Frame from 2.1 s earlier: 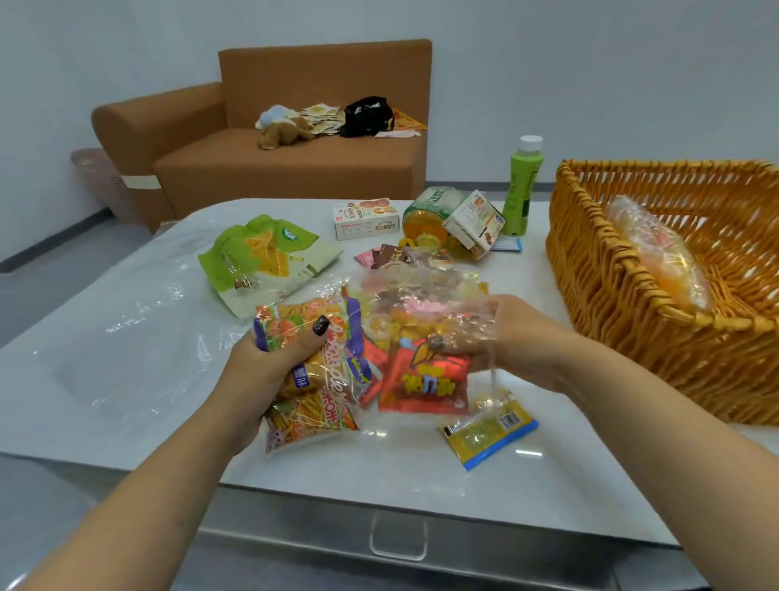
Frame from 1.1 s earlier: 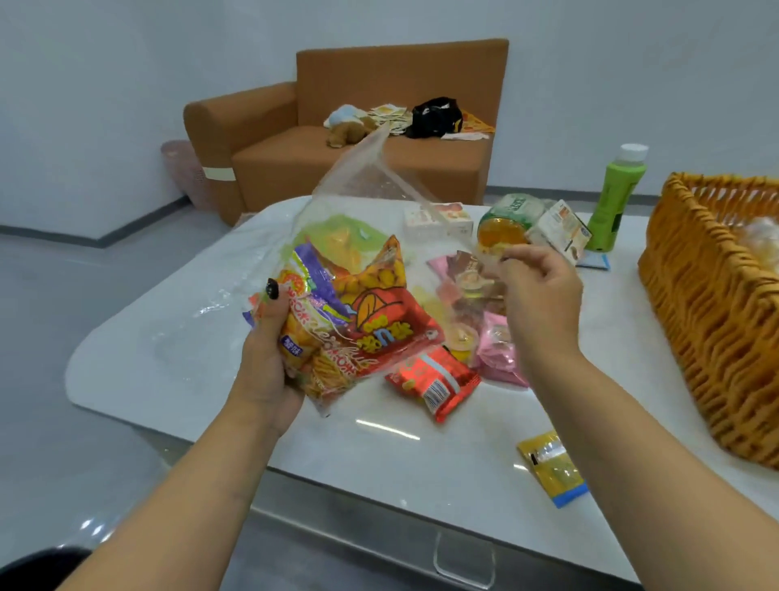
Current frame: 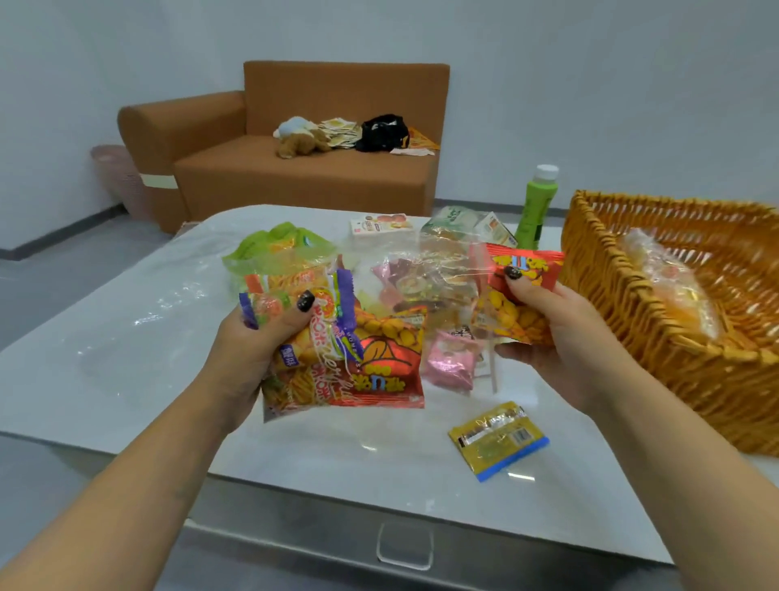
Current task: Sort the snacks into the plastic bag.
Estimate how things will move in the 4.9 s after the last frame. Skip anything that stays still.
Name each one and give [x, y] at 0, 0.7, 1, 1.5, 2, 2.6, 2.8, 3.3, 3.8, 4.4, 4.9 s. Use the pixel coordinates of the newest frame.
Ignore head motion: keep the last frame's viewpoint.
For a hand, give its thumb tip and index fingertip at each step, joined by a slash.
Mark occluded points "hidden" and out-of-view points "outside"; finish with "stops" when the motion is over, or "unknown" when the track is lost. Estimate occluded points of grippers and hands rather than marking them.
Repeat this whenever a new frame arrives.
clear plastic bag with orange snack packs: [359, 329] [427, 374] [398, 374] [292, 293] [301, 281] [275, 250] [294, 255] [345, 260] [415, 336] [454, 378] [447, 382]
red snack packet: [383, 363] [431, 432] [418, 431] [333, 314] [340, 292] [317, 252] [333, 256] [398, 284] [463, 386] [475, 457] [473, 450]
red snack packet: [517, 292] [460, 368] [425, 367] [302, 258] [310, 250] [285, 215] [304, 220] [373, 219] [460, 309] [469, 374] [487, 407]
green snack packet: hidden hidden hidden [359, 346] [359, 346] [359, 346] [350, 351] [400, 362] [597, 298] [550, 373] [483, 355]
left hand: [315, 311]/[315, 293] [399, 356]/[382, 333] [361, 360]/[357, 342] [228, 289]/[273, 283] [245, 277]/[273, 279] [225, 246]/[257, 254] [244, 246]/[271, 260] [286, 246]/[311, 254] [380, 309]/[365, 303] [415, 346]/[395, 327] [428, 359]/[395, 339]
right hand: [502, 280]/[492, 278] [457, 350]/[446, 330] [408, 356]/[408, 334] [450, 325]/[451, 309] [437, 303]/[440, 293] [408, 287]/[418, 272] [338, 317]/[327, 290] [384, 322]/[381, 311] [607, 307]/[583, 277] [599, 381]/[547, 333] [517, 338]/[505, 312]

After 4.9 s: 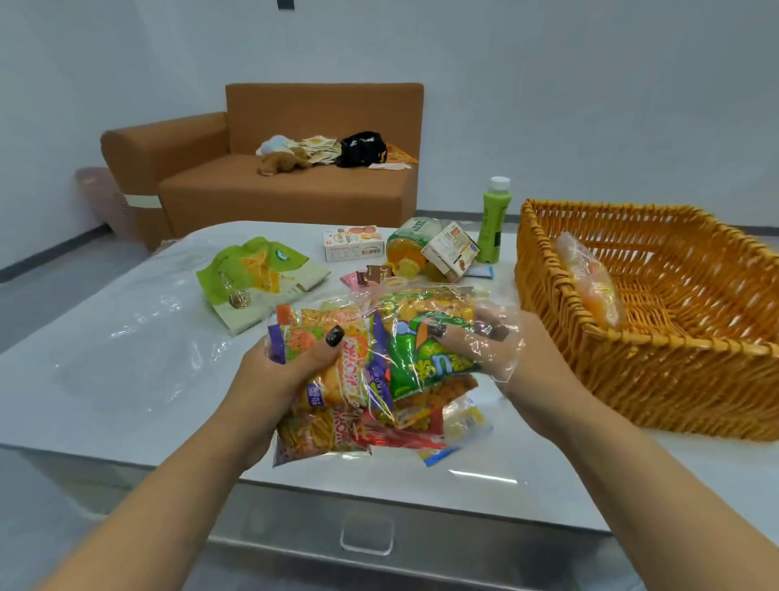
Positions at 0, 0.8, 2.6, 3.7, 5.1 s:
clear plastic bag with orange snack packs: [380, 372] [387, 381] [379, 356] [355, 388] [363, 432]
red snack packet: [402, 430] [407, 444] [352, 347] [325, 381] [332, 410]
red snack packet: [426, 396] [439, 417] [402, 318] [382, 360] [389, 392]
green snack packet: [426, 351] [430, 364] [442, 321] [438, 369] [440, 399]
left hand: [355, 350]/[340, 337] [362, 365]/[353, 343] [335, 320]/[386, 348] [312, 341]/[322, 316] [309, 329]/[301, 368]
right hand: [438, 330]/[429, 308] [428, 337]/[441, 343] [391, 291]/[403, 285] [415, 329]/[409, 327] [443, 367]/[422, 370]

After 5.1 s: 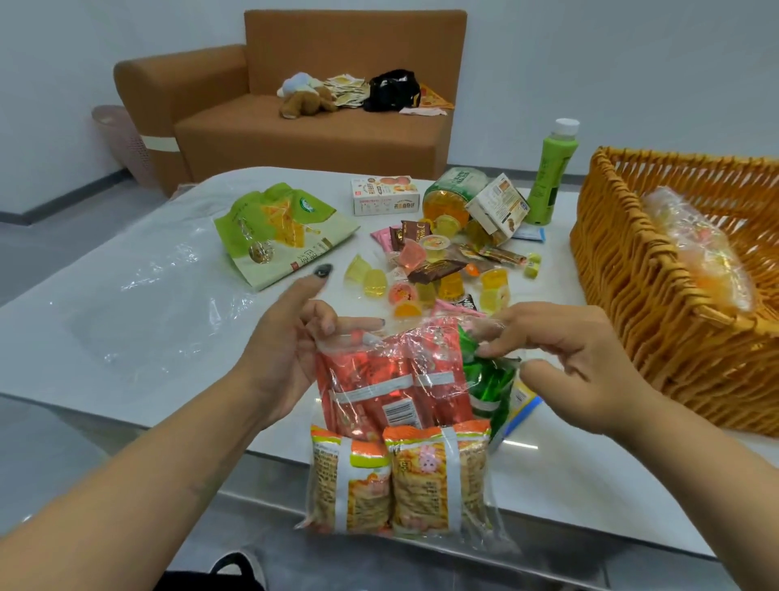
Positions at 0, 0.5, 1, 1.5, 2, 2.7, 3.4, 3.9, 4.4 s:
clear plastic bag with orange snack packs: [408, 420] [441, 412] [412, 390] [423, 373] [422, 372] [444, 360] [750, 423] outside [763, 269]
red snack packet: [371, 392] [423, 395] [391, 364] [402, 351] [399, 337] [420, 357] [728, 394] outside [756, 241]
red snack packet: [441, 375] [500, 394] [469, 379] [483, 340] [501, 326] [519, 370] outside outside [768, 304]
green snack packet: [489, 380] [550, 415] [534, 383] [520, 357] [547, 348] [576, 397] outside outside outside
left hand: [344, 293]/[335, 340] [450, 334]/[369, 316] [368, 308]/[368, 265] [360, 281]/[396, 307] [350, 257]/[402, 284] [388, 257]/[420, 292] outside/[737, 237] [705, 278]/[633, 257] [726, 301]/[664, 268]
right hand: [510, 350]/[479, 350] [475, 223]/[501, 271] [450, 254]/[482, 314] [508, 237]/[533, 312] [538, 202]/[552, 288] [491, 342]/[477, 307] outside/[772, 371] outside outside

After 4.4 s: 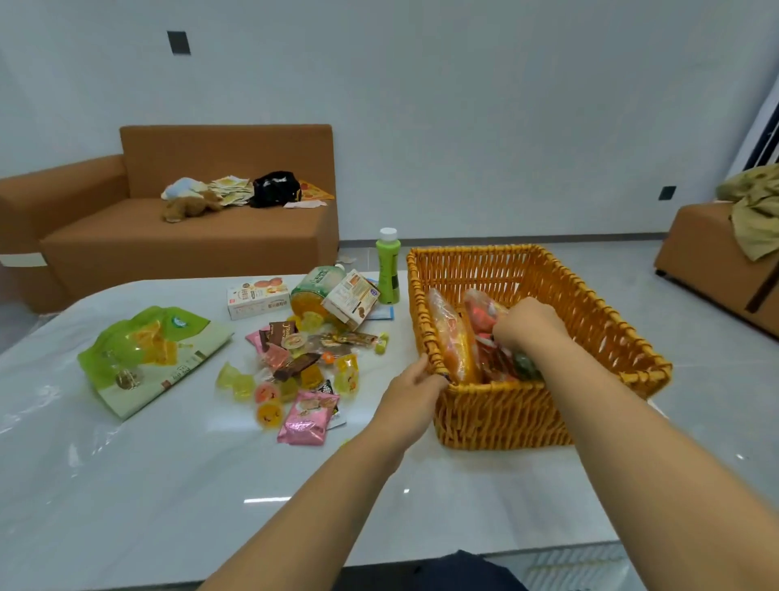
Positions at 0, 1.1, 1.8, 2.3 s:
clear plastic bag with orange snack packs: [493, 335] hidden [475, 325] [475, 325]
left hand: [447, 373]/[428, 349] [394, 392]/[380, 357] [210, 428]/[186, 398] [97, 486]/[53, 445]
right hand: [499, 330]/[512, 336] [455, 301]/[463, 292] [310, 396]/[306, 371] [257, 467]/[252, 442]

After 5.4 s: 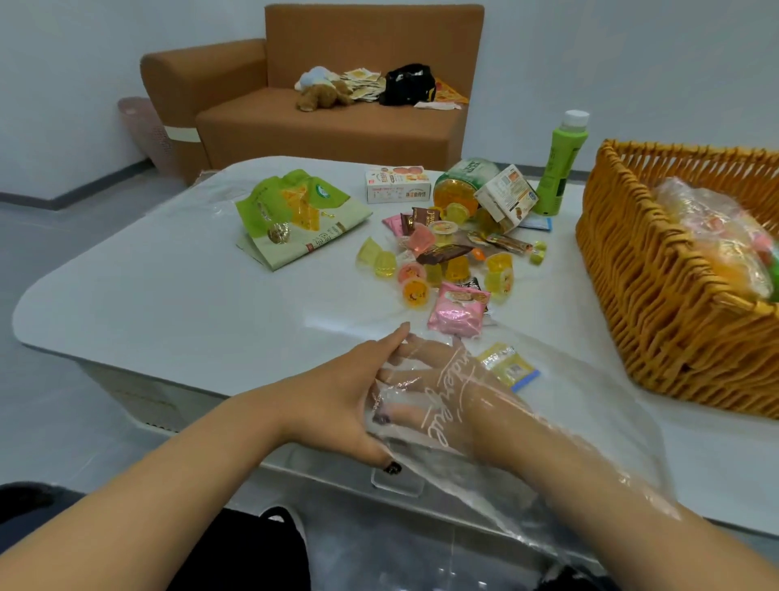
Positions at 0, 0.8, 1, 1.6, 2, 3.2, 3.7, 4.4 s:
clear plastic bag with white lettering: [511, 426] [500, 398] [479, 349] [410, 259] [402, 248] [401, 248] [340, 219] [330, 189]
pink snack packet: [459, 310] [459, 310] [459, 310] [459, 310] [459, 310] [459, 310] [450, 306] [455, 345]
left hand: [398, 461]/[407, 320] [408, 407]/[409, 303] [405, 384]/[393, 281] [365, 316]/[329, 243] [354, 304]/[326, 257] [345, 331]/[338, 280] [312, 286]/[274, 256] [322, 238]/[278, 224]
right hand: [389, 404]/[389, 388] [406, 345]/[385, 342] [421, 304]/[415, 292] [482, 290]/[450, 267] [456, 267]/[440, 247] [479, 282]/[463, 282] [426, 337]/[433, 297] [393, 222]/[421, 202]

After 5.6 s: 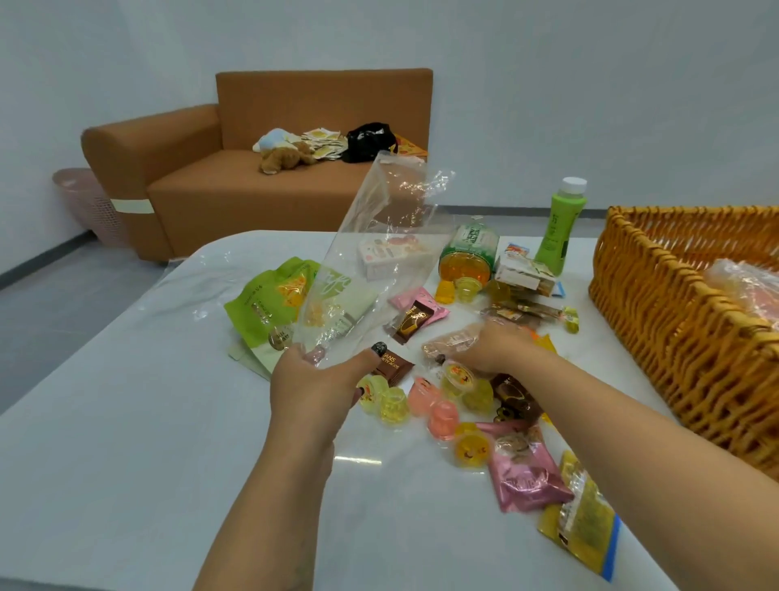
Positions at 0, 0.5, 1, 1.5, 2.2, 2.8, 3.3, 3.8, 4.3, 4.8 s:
clear plastic bag with white lettering: [371, 256] [417, 274] [438, 356] [525, 419] [639, 501] [624, 521] [419, 367] [406, 321] [400, 329] [375, 261]
clear pack of small sausages: [453, 342] [537, 335] [674, 316] [739, 452] [576, 524] [490, 526] [367, 448] [348, 431] [359, 431] [336, 378]
yellow sachet with blue edge: [582, 517] [582, 517] [582, 517] [582, 517] [582, 517] [582, 517] [574, 519] [616, 402] [577, 440] [616, 445]
pink snack packet: [525, 467] [525, 467] [525, 467] [525, 467] [525, 467] [525, 467] [525, 467] [525, 467] [525, 467] [529, 451]
left hand: [376, 347]/[313, 331] [419, 369]/[327, 312] [428, 452]/[336, 337] [462, 565]/[395, 384] [540, 499]/[482, 439] [514, 490]/[476, 430] [361, 416]/[363, 398] [338, 401]/[348, 373] [350, 387]/[359, 377] [329, 342]/[343, 310]
right hand: [439, 353]/[483, 339] [532, 331]/[556, 332] [729, 377]/[647, 331] [761, 446]/[701, 440] [611, 516]/[590, 489] [532, 489]/[511, 467] [561, 516]/[575, 447] [614, 391]/[611, 386] [553, 472]/[607, 491] [527, 446]/[533, 455]

